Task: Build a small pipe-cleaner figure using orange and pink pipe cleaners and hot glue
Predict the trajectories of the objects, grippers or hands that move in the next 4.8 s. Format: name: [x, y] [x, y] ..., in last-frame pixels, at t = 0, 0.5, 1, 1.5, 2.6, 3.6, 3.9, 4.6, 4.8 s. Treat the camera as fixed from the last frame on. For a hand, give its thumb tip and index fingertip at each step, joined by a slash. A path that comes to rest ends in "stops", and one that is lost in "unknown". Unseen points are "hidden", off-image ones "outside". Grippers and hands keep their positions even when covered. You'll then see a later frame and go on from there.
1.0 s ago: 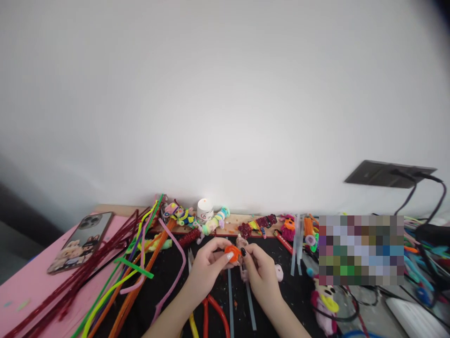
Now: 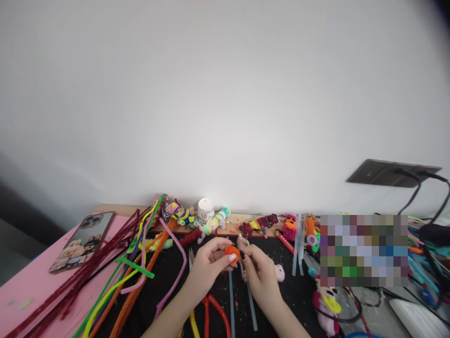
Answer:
small orange pipe-cleaner piece: [233, 253] [234, 256] [235, 255] [236, 257] [220, 239] [224, 243] stops
pale pink hot glue gun: [243, 261] [243, 261] [243, 261] [243, 261] [245, 258] [260, 256] stops
left hand: [235, 255]/[231, 246] [237, 257]/[232, 243] [235, 257]/[232, 251] [236, 259]/[233, 254] [221, 241]/[216, 235] [224, 244]/[222, 241] stops
right hand: [243, 256]/[240, 264] [244, 255]/[241, 264] [245, 254]/[242, 262] [247, 251]/[245, 262] [264, 266]/[252, 251] [252, 264]/[249, 253] stops

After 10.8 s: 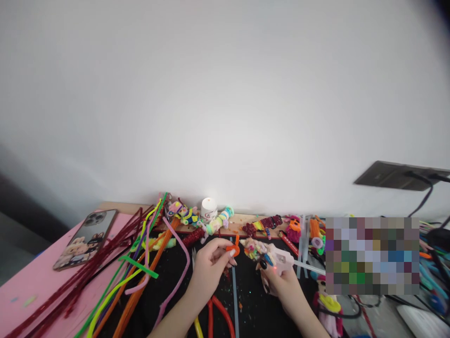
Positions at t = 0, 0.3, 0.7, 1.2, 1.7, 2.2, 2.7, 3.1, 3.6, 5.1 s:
small orange pipe-cleaner piece: [234, 249] [234, 249] [233, 248] [233, 248] [225, 241] [234, 250] [240, 258] [238, 256] [236, 252] [233, 250]
pale pink hot glue gun: [269, 254] [268, 255] [265, 256] [265, 257] [259, 258] [249, 260] stops
left hand: [233, 251]/[233, 248] [233, 249]/[232, 247] [232, 249]/[232, 247] [232, 249]/[232, 247] [225, 241]/[223, 238] [234, 251]/[234, 249] [238, 261]/[244, 262] [236, 258]/[239, 256] [236, 252]/[234, 250] [233, 250]/[233, 247]
right hand: [261, 260]/[258, 263] [261, 261]/[259, 263] [260, 262]/[259, 263] [258, 264]/[257, 262] [260, 267]/[253, 258] [266, 272]/[255, 242] [262, 279]/[249, 248] [261, 278]/[250, 248] [260, 283]/[247, 249] [255, 291]/[242, 252]

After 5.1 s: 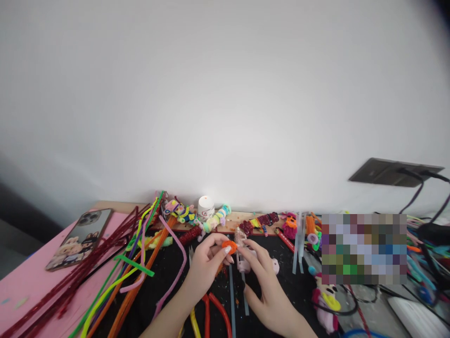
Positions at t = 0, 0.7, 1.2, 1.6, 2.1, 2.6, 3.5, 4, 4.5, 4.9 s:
small orange pipe-cleaner piece: [230, 247] [229, 246] [229, 245] [229, 246] [230, 246] [236, 252] [243, 260] [244, 260] [245, 259] [243, 267]
left hand: [230, 247]/[230, 244] [229, 245]/[229, 243] [229, 245]/[228, 242] [229, 245]/[228, 242] [230, 246]/[227, 242] [236, 252]/[231, 250] [243, 264]/[236, 254] [242, 259]/[240, 251] [237, 253]/[243, 256] [235, 260]/[241, 268]
right hand: [252, 287]/[239, 249] [252, 282]/[241, 251] [252, 284]/[240, 251] [251, 286]/[239, 253] [251, 284]/[240, 251] [253, 280]/[245, 253] [252, 267]/[247, 261] [253, 264]/[248, 259] [255, 265]/[248, 258] [252, 269]/[244, 262]

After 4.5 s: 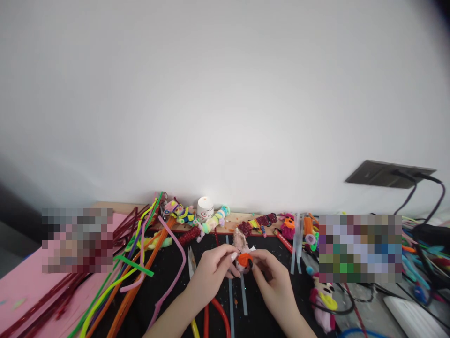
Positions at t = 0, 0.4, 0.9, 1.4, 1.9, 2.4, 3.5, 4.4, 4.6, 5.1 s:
small orange pipe-cleaner piece: [244, 259] [242, 267] [241, 268] [240, 269] [240, 267] [240, 267] [239, 269] [239, 269] [240, 269] [242, 265]
left hand: [236, 253]/[242, 255] [234, 260]/[240, 268] [234, 261]/[238, 273] [234, 262]/[238, 275] [234, 260]/[236, 272] [233, 259]/[236, 269] [234, 261]/[236, 272] [234, 261]/[235, 272] [234, 262]/[234, 272] [234, 257]/[237, 269]

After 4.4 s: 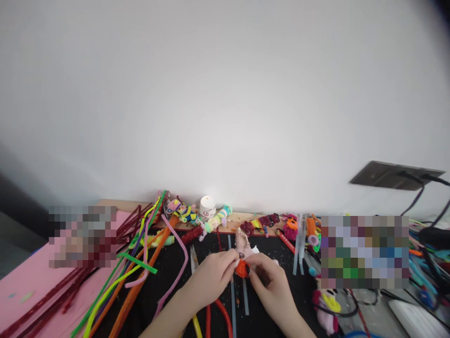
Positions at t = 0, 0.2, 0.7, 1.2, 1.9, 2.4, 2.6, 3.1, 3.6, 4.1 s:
small orange pipe-cleaner piece: [241, 269] [242, 268] [244, 265] [248, 262] [246, 262] stops
left hand: [236, 261]/[237, 272] [236, 261]/[236, 272] [236, 257]/[239, 269] [237, 261]/[242, 271] [238, 267]/[242, 273] [238, 267]/[242, 272] [239, 267]/[242, 264] [241, 267]/[243, 256] [242, 265]/[243, 256] [243, 268]/[245, 261]
right hand: [252, 270]/[244, 265] [252, 269]/[244, 265] [253, 265]/[247, 260] [254, 263]/[251, 258] [254, 263]/[250, 258] [254, 264]/[250, 258] [253, 264]/[249, 259] [251, 265]/[250, 255] [251, 265]/[250, 261] [252, 266]/[250, 262]

